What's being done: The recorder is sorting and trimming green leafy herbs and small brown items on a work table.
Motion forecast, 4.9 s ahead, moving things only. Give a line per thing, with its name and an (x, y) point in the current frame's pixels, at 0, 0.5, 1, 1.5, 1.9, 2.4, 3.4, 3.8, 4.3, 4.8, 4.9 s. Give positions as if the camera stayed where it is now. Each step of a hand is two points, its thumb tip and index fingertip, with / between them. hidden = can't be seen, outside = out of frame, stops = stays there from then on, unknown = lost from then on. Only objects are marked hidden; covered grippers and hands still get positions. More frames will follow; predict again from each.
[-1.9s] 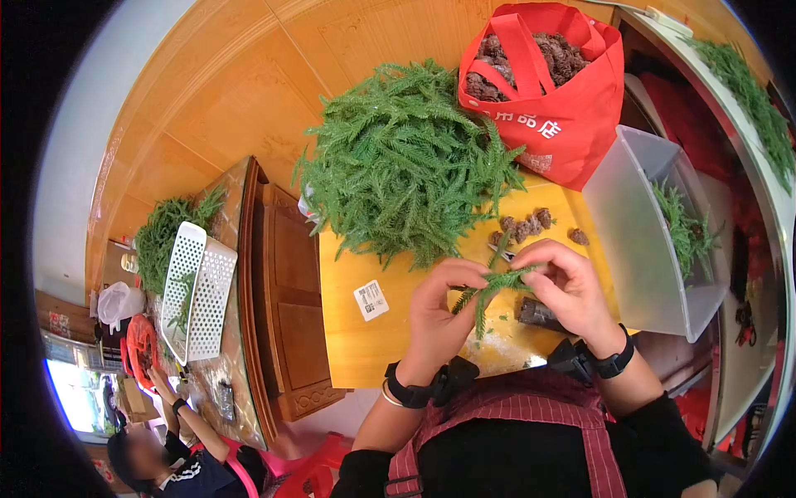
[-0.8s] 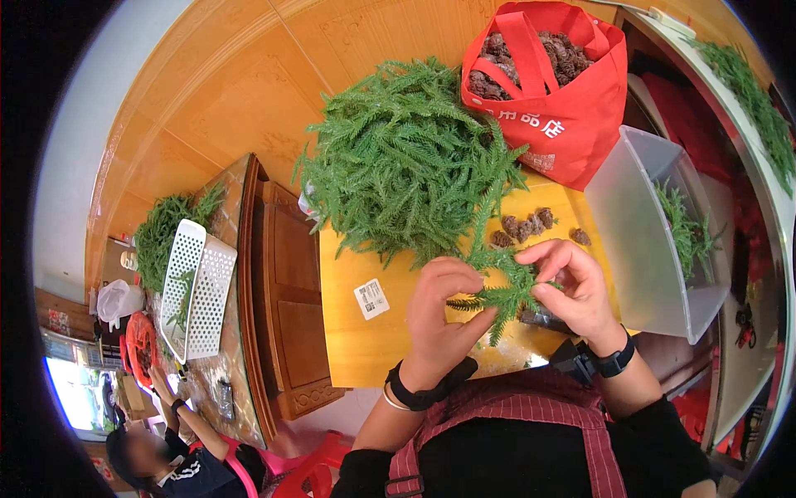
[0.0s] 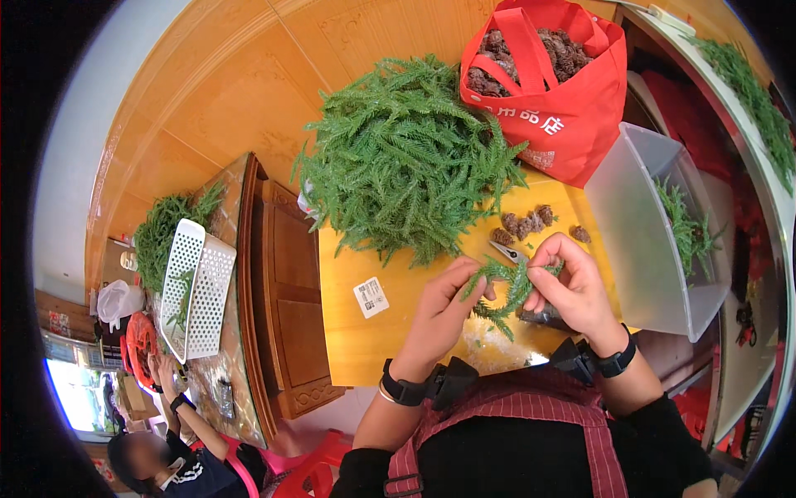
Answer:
green fir sprig: (512, 286) (510, 286) (481, 292) (470, 281) stops
handful of pine cones: hidden hidden hidden hidden hidden hidden (666, 32) (539, 217) (548, 233) (545, 242) (545, 242)
left hand: (482, 283)/(494, 280) (477, 277)/(494, 282) (460, 286)/(455, 278) (456, 280)/(459, 258) (456, 283)/(459, 256) (457, 271)/(467, 250) (527, 306)/(526, 294) (520, 308)/(521, 297) (497, 304)/(498, 289) (472, 289)/(474, 272) (475, 285)/(475, 267)
right hand: (533, 270)/(536, 266) (531, 268)/(536, 264) (558, 271)/(560, 260) (596, 96)/(589, 84) (518, 87)/(514, 83) (523, 112)/(520, 108) (598, 9)/outside (526, 230)/(532, 206) (541, 248)/(543, 207) (519, 299)/(517, 290) (520, 298)/(517, 294)

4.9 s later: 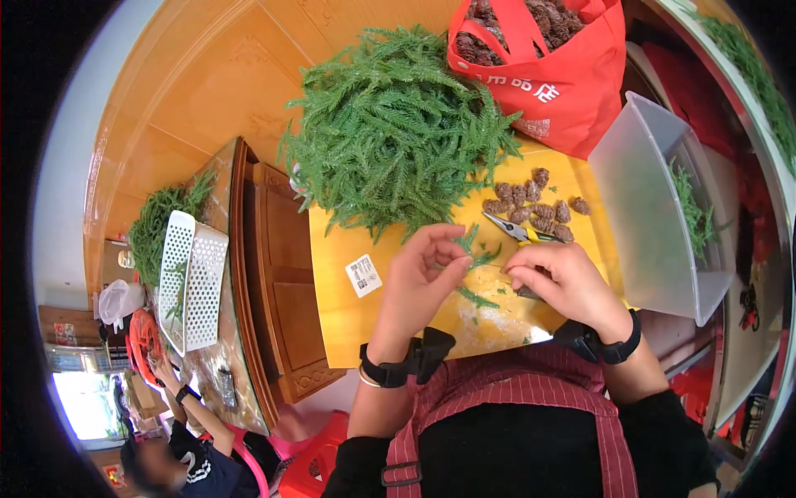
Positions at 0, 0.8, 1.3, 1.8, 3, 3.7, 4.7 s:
small brown pine cone: hidden hidden (542, 224) (548, 218) (506, 262) (506, 265) (511, 267)
thin piece of wire: (493, 265) (501, 274) (490, 278) (490, 281) (525, 255) hidden hidden
left hand: (468, 262)/(467, 242) (479, 259)/(481, 235) (462, 258)/(463, 234) (460, 257)/(466, 243) (505, 276)/(498, 246) (519, 289)/(503, 245) (489, 265)/(510, 245)
right hand: (515, 275)/(513, 270) (511, 283)/(508, 284) (554, 247)/(547, 242) (560, 228)/(556, 212) (537, 262)/(543, 257) (533, 270)/(541, 264) (534, 264)/(541, 257)

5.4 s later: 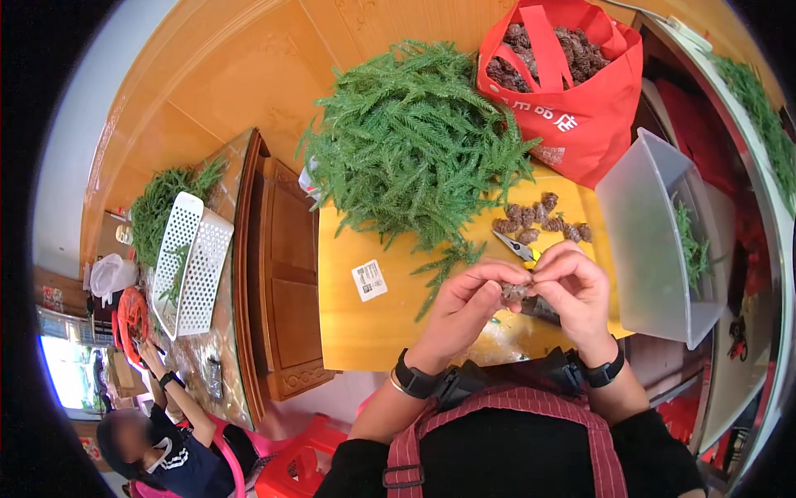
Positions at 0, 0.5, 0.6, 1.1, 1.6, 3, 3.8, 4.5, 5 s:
small brown pine cone: (512, 293) (512, 294) (511, 295) (511, 300) (514, 305) (513, 326) (513, 321) (517, 319) (518, 313)
thin piece of wire: hidden hidden hidden (481, 281) (489, 286) hidden hidden (517, 296) (514, 292)
left hand: (492, 287)/(518, 275) (495, 289)/(517, 274) (494, 290)/(515, 274) (502, 292)/(518, 278) (505, 300)/(521, 289) (513, 324)/(527, 315) (511, 324)/(519, 312) (514, 318)/(519, 304) (512, 304)/(511, 295)
right hand: (533, 288)/(538, 279) (528, 289)/(537, 282) (528, 290)/(536, 284) (528, 294)/(536, 290) (531, 299)/(537, 299) (532, 332)/(522, 301) (520, 312)/(526, 304) (524, 314)/(535, 304) (525, 303)/(533, 296)

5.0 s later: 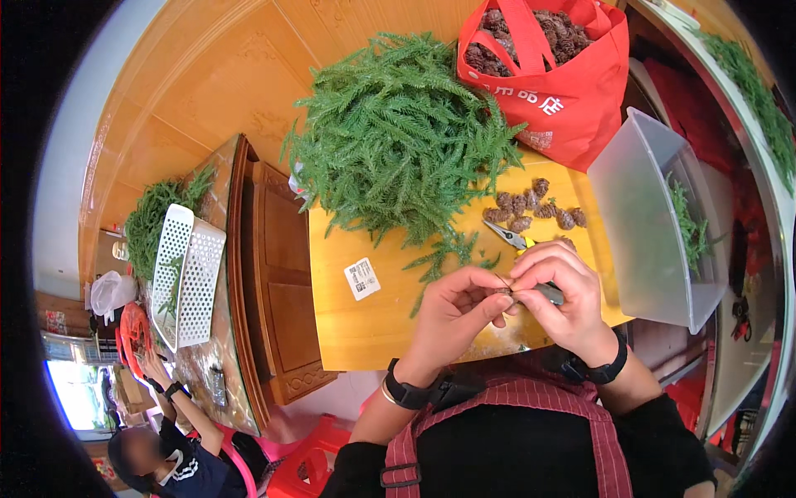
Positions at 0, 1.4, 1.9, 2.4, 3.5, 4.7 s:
yellow and black pliers: (520, 242) (560, 281) (546, 293) (550, 291) (541, 284) (536, 246)
small brown pine cone: (511, 305) (469, 291) (469, 296) (474, 292) (463, 275) (468, 272)
thin piece of wire: (506, 284) (489, 267) (479, 274) (480, 272) (463, 242) hidden
left hand: (505, 296)/(503, 287) (457, 286)/(464, 266) (452, 290)/(464, 273) (462, 290)/(466, 274) (461, 277)/(460, 256) (463, 278)/(452, 260)
right hand: (519, 295)/(526, 287) (568, 313)/(587, 303) (561, 318)/(574, 304) (564, 311)/(581, 301) (556, 305)/(571, 297) (552, 271)/(562, 258)

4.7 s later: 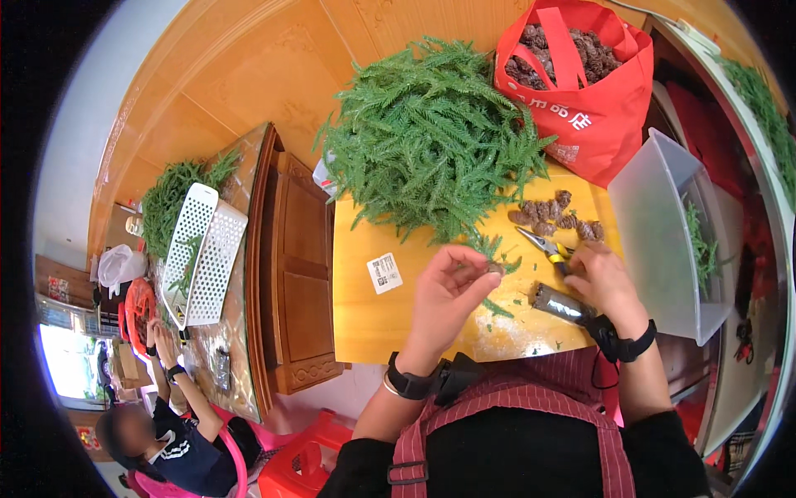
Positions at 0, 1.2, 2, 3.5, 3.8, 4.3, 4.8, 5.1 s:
green fir sprig: (485, 254) (491, 251) (478, 242) (502, 252) (510, 273) (513, 292) (512, 279) (508, 273)
small brown pine cone: (494, 270) (579, 250) (558, 263) (541, 291) (547, 302) (554, 298) (559, 279) (543, 294)
thin piece of wire: hidden (593, 227) (539, 254) hidden hidden hidden hidden hidden
left hand: (489, 275)/(479, 258) (464, 258)/(470, 249) (455, 242)/(477, 242) (478, 251)/(461, 205) (505, 284)/(512, 238) (512, 291)/(504, 264) (499, 278)/(506, 247) (500, 266)/(508, 242)
right hand: (569, 279)/(579, 268) (579, 249)/(567, 226) (556, 264)/(546, 248) (537, 305)/(533, 286) (543, 317)/(539, 296) (551, 315)/(545, 294) (557, 298)/(552, 279) (540, 307)/(535, 290)

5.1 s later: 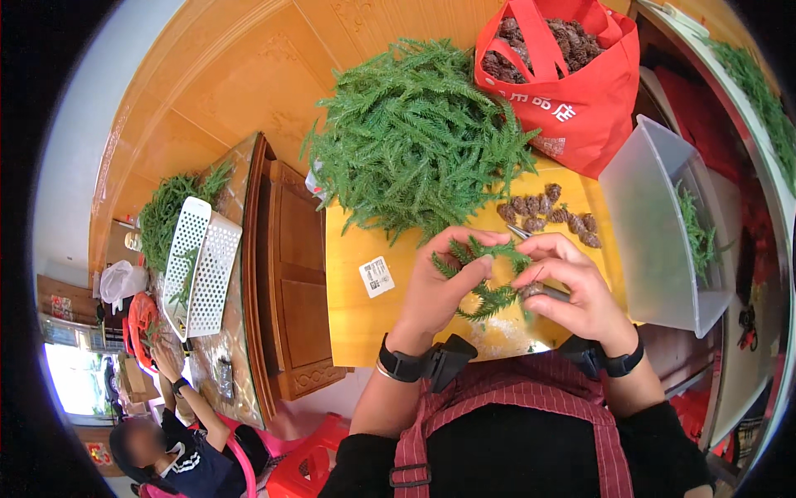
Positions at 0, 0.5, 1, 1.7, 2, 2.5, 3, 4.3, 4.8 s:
green fir sprig: (493, 274) (499, 274) (493, 264) (496, 260) (500, 259) (499, 263) (500, 270) (505, 310) (499, 311)
small brown pine cone: (532, 293) (536, 288) (539, 290) (516, 278) (513, 274) (515, 270) (513, 280) (518, 318) (518, 315)
thin piece of wire: hidden (540, 271) hidden hidden hidden (496, 243) (497, 246) hidden hidden
left hand: (488, 265)/(494, 241) (485, 268)/(486, 241) (475, 258)/(470, 244) (488, 268)/(480, 262) (495, 270)/(490, 264) (497, 269)/(496, 258) (510, 291)/(500, 267) (511, 333)/(507, 315) (515, 328)/(511, 311)
right hand: (530, 306)/(524, 288) (530, 304)/(531, 282) (534, 298)/(537, 273) (505, 291)/(525, 267) (507, 289)/(531, 263) (502, 289)/(536, 258) (508, 296)/(531, 261) (525, 315)/(528, 295) (523, 311)/(533, 301)

